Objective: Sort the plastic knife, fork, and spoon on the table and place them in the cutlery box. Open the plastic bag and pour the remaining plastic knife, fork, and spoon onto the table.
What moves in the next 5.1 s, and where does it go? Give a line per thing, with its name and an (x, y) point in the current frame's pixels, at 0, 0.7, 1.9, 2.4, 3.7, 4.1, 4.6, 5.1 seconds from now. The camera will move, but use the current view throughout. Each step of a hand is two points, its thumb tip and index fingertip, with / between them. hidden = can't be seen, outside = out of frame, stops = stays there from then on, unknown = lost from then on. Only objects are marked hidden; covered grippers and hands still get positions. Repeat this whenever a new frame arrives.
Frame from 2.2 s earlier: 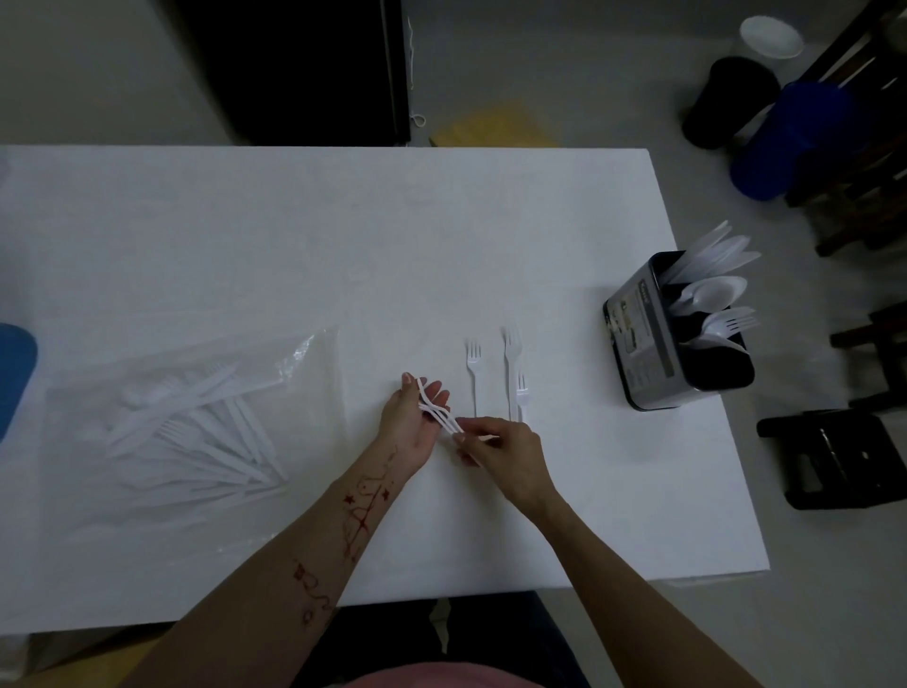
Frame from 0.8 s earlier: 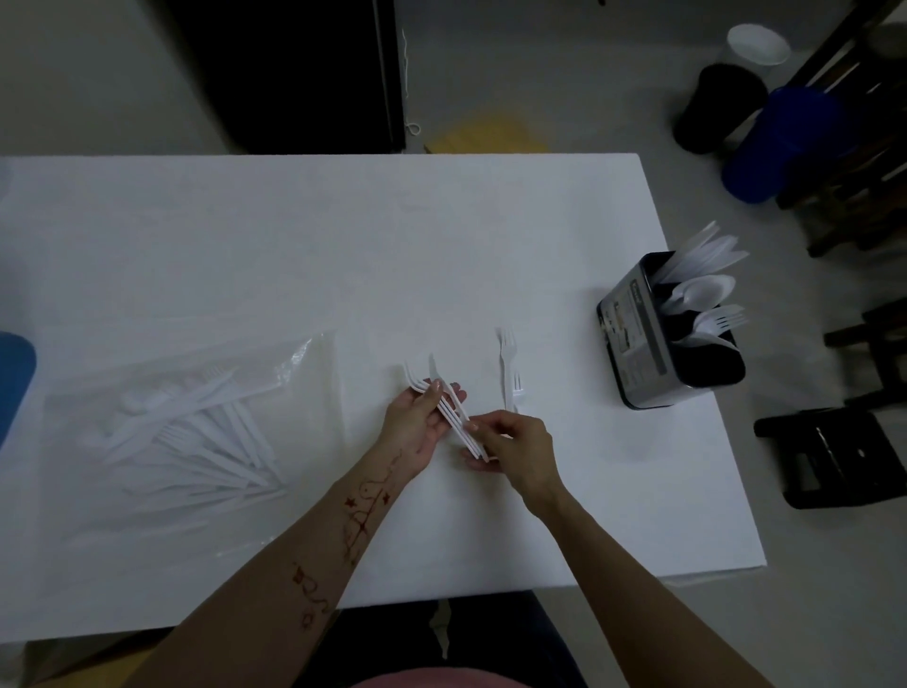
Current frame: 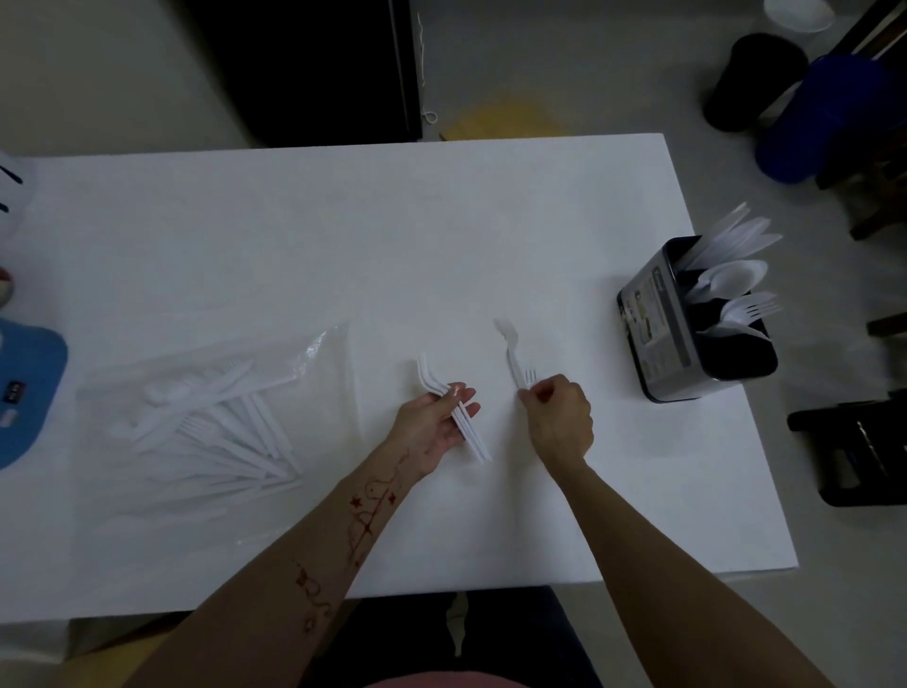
bunch of white plastic forks: (456, 411) (467, 405) (489, 397) (653, 258) (755, 314) stops
white plastic fork: (517, 363) (468, 400) hidden hidden hidden hidden hidden hidden
white plastic fork: (533, 379) (531, 403) (512, 402) hidden hidden hidden hidden hidden
bunch of mixed white plastic cutlery: (210, 433) (210, 433) (210, 433) (210, 433) (210, 433) (210, 433) (210, 433) (240, 426)
left hand: (461, 395)/(468, 391) (468, 393)/(475, 388) (499, 385)/(503, 381) (705, 246)/(709, 235) (594, 333)/(588, 294) (351, 423)/(324, 394) (366, 458)/(351, 415) (388, 396)/(384, 422)
right hand: (527, 388)/(536, 391) (502, 415)/(502, 420) (508, 418)/(508, 418) (717, 320)/(713, 319) (707, 323)/(698, 291) (437, 401)/(421, 379) (385, 425)/(385, 427) (394, 435)/(394, 445)

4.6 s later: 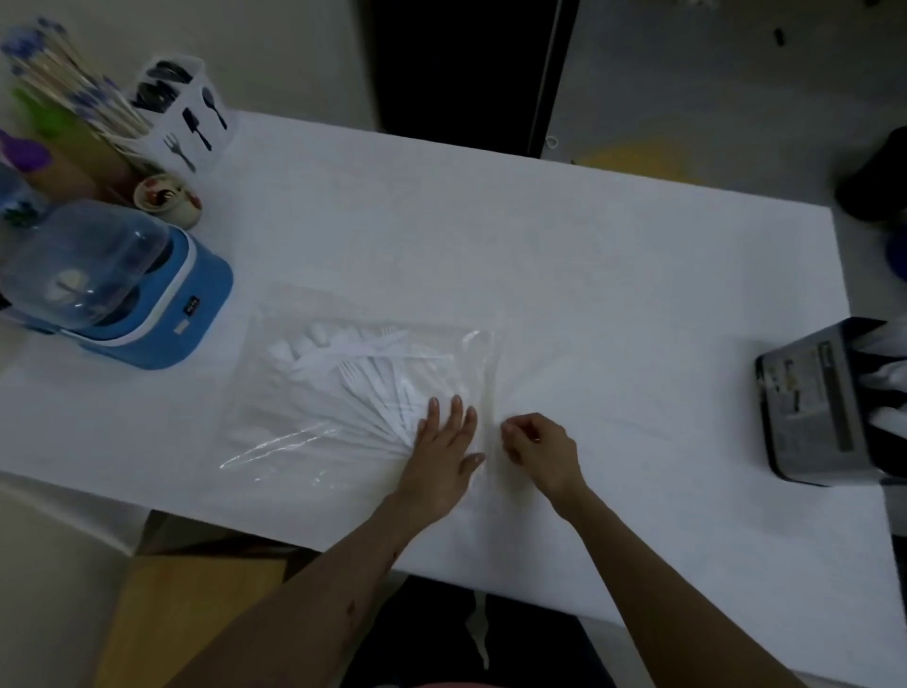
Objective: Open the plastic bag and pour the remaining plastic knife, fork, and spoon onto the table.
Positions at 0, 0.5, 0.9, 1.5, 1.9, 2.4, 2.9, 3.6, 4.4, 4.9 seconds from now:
clear plastic bag: (361, 404) (390, 408) (398, 409) (405, 406) (406, 412) (416, 413) (472, 366) (477, 390) (458, 390) (463, 391)
bunch of mixed white plastic cutlery: (361, 383) (390, 389) (396, 388) (396, 388) (405, 395) (415, 399) (483, 393) (514, 411) stops
left hand: (480, 451)/(471, 407) (526, 399)/(511, 422) (522, 416)/(518, 419) (505, 413)/(514, 417) (369, 369)/(366, 357) (313, 362)/(310, 362) (425, 264)/(416, 271) (411, 302)/(396, 281) (501, 416)/(470, 371) (475, 412)/(462, 412)
right hand: (509, 426)/(505, 427) (517, 438)/(515, 447) (523, 434)/(517, 442) (526, 448)/(528, 441) (524, 434)/(528, 446) (542, 426)/(545, 434) (560, 415)/(568, 427) (568, 426)/(576, 438) (567, 423)/(588, 433) (586, 409)/(580, 421)

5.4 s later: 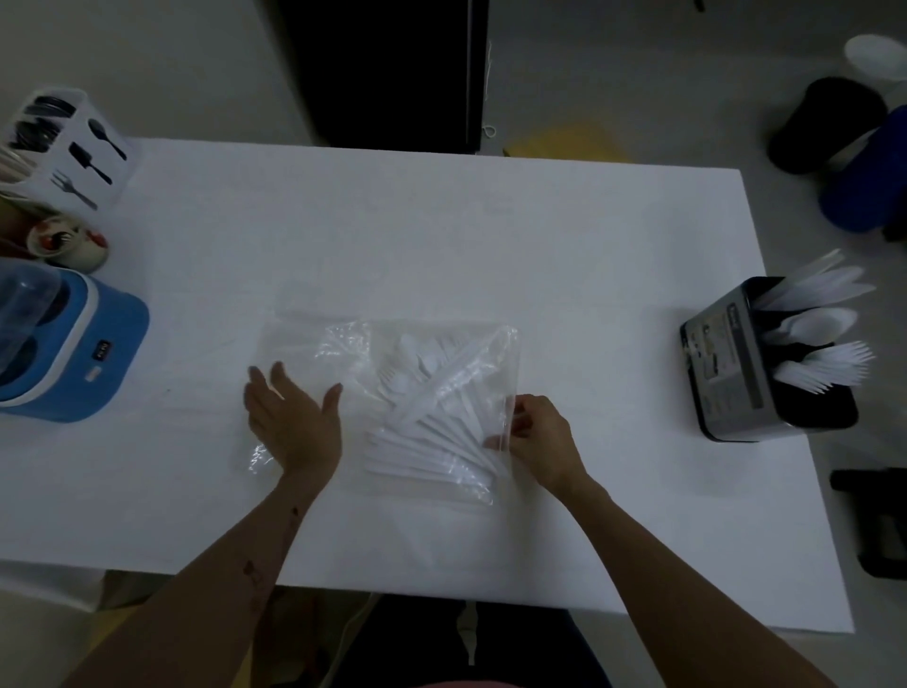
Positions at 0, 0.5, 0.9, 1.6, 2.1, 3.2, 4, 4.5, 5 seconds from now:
clear plastic bag: (385, 407) (387, 406) (381, 378) (390, 386) (397, 387) (382, 385) (373, 393) (365, 403) (363, 403)
bunch of mixed white plastic cutlery: (437, 418) (434, 417) (445, 405) (442, 410) (445, 419) (453, 421) (472, 425) (477, 420) (483, 414)
left hand: (334, 388)/(280, 374) (278, 376)/(270, 376) (263, 319)/(257, 315) (346, 372)/(312, 336) (392, 410)/(371, 362) (382, 423)/(355, 386) (412, 442)/(391, 398) (412, 447)/(381, 415) (428, 463)/(392, 408)
right hand: (482, 446)/(501, 409) (500, 437)/(504, 413) (484, 451)/(502, 416) (475, 444)/(499, 416) (488, 437)/(501, 421) (599, 445)/(590, 419) (502, 467)/(498, 428) (531, 442)/(527, 429) (508, 472)/(513, 425)

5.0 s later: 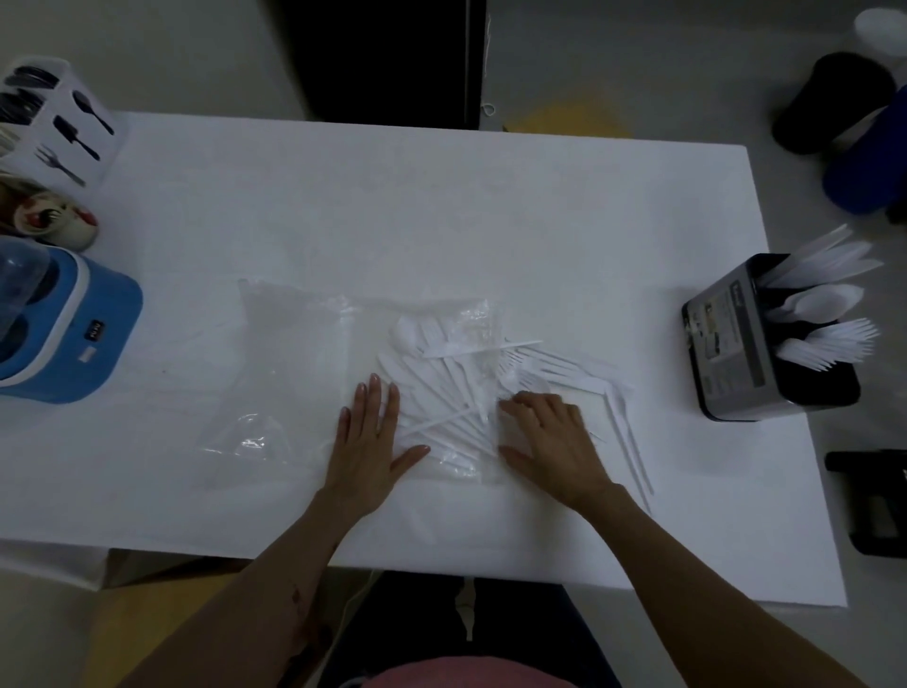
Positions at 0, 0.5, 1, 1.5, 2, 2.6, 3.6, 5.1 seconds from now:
clear plastic bag: (361, 383) (360, 385) (327, 385) (337, 392) (320, 379) (325, 386) (322, 381) (309, 386)
bunch of mixed white plastic cutlery: (482, 394) (483, 392) (480, 388) (471, 394) (489, 383) (534, 395) (517, 381) (524, 381)
left hand: (427, 443)/(391, 389) (426, 449)/(389, 395) (394, 446)/(354, 391) (381, 432)/(365, 402) (363, 418)/(347, 398) (372, 421)/(353, 395) (362, 420)/(347, 397) (359, 422)/(346, 402)
right hand: (508, 452)/(512, 405) (524, 433)/(521, 412) (520, 435)/(522, 393) (474, 427)/(488, 383) (538, 410)/(540, 402) (440, 436)/(463, 362) (523, 396)/(521, 392) (495, 387)/(510, 379)

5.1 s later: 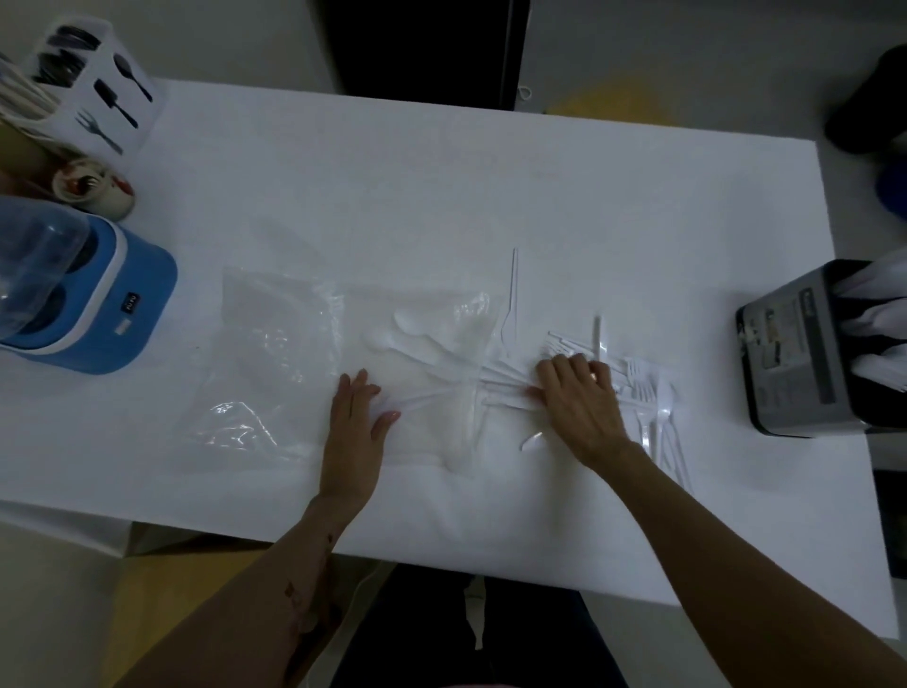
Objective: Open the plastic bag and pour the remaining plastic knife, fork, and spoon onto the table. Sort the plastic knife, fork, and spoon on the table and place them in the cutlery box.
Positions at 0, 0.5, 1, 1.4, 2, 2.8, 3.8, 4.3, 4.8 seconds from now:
clear plastic bag: (344, 372) (347, 370) (351, 372) (345, 370) (347, 367) (342, 369) (284, 357) (282, 353) (274, 326)
bunch of mixed white plastic cutlery: (567, 380) (597, 388) (599, 391) (577, 378) (597, 392) (584, 388) (579, 384) (595, 387) (567, 389)
left hand: (394, 412)/(381, 390) (391, 407)/(391, 391) (389, 408)/(389, 395) (387, 403)/(375, 375) (382, 400)/(368, 370) (380, 399)/(366, 369) (314, 384)/(312, 370) (421, 390)/(408, 349) (452, 390)/(436, 352)
right hand: (536, 384)/(551, 377) (508, 406)/(507, 379) (479, 405)/(481, 397) (580, 392)/(586, 393) (450, 374)/(480, 356) (553, 390)/(566, 369) (564, 403)/(577, 391) (511, 406)/(525, 363) (582, 406)/(589, 367)

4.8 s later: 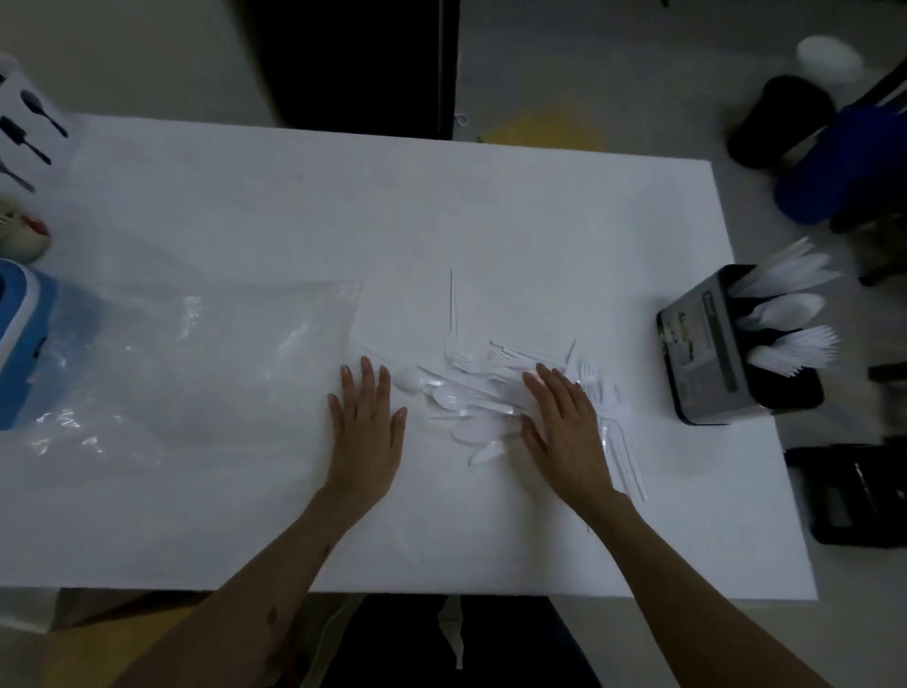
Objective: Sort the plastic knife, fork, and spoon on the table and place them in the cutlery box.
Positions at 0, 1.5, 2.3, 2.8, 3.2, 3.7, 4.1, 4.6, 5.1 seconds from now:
white plastic knife: hidden (573, 396) (536, 429) (540, 429) (540, 423) (547, 411) (507, 417) (503, 427) (507, 430)
white plastic fork: hidden (650, 408) (650, 408) (656, 418) (627, 375) stops
white plastic knife: hidden hidden hidden hidden (584, 417) (552, 416) (510, 420) (505, 431) (510, 434)
left hand: (400, 411)/(382, 375) (578, 395)/(576, 396) (538, 396)/(540, 402) (544, 409)/(558, 404) (543, 401)/(557, 402) (551, 402)/(558, 403) (499, 393)/(508, 390) (500, 402)/(511, 392) (504, 398)/(517, 395)
right hand: (526, 415)/(530, 378) (603, 426)/(605, 433) (659, 436)/(665, 440) (628, 443)/(638, 448) (593, 442)/(601, 439) (572, 430)/(571, 426) (562, 430)/(569, 419) (582, 435)/(563, 401) (613, 421)/(604, 412)

